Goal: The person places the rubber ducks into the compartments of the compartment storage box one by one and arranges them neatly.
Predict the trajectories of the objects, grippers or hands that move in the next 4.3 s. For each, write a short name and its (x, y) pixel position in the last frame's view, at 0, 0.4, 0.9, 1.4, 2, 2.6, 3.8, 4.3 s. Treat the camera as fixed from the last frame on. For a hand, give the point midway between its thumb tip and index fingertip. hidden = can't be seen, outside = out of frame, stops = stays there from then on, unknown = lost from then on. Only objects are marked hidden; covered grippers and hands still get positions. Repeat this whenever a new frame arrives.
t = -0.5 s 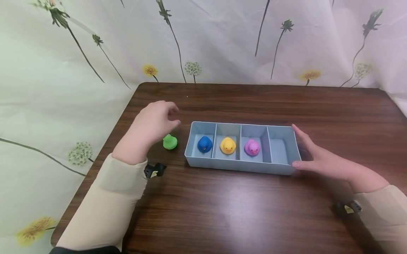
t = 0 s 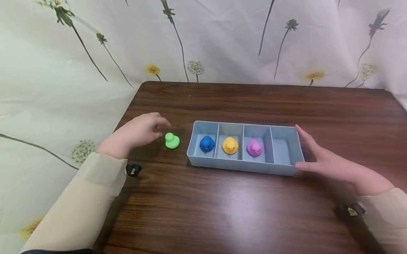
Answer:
green rubber duck: (172, 141) (172, 141) (172, 141) (171, 141) (172, 140) (170, 132) (201, 119) (225, 117)
left hand: (157, 131) (160, 138) (160, 141) (162, 143) (162, 141) (162, 134) (194, 122) (217, 121)

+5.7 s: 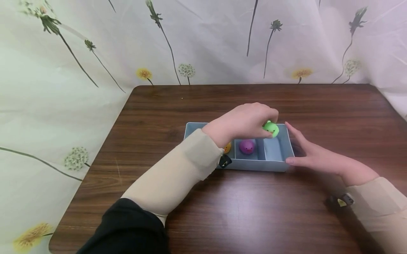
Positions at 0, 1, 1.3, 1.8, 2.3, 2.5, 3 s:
green rubber duck: (271, 129) (280, 140) (279, 142) (279, 146) stops
left hand: (263, 131) (273, 139) (274, 139) (271, 143) stops

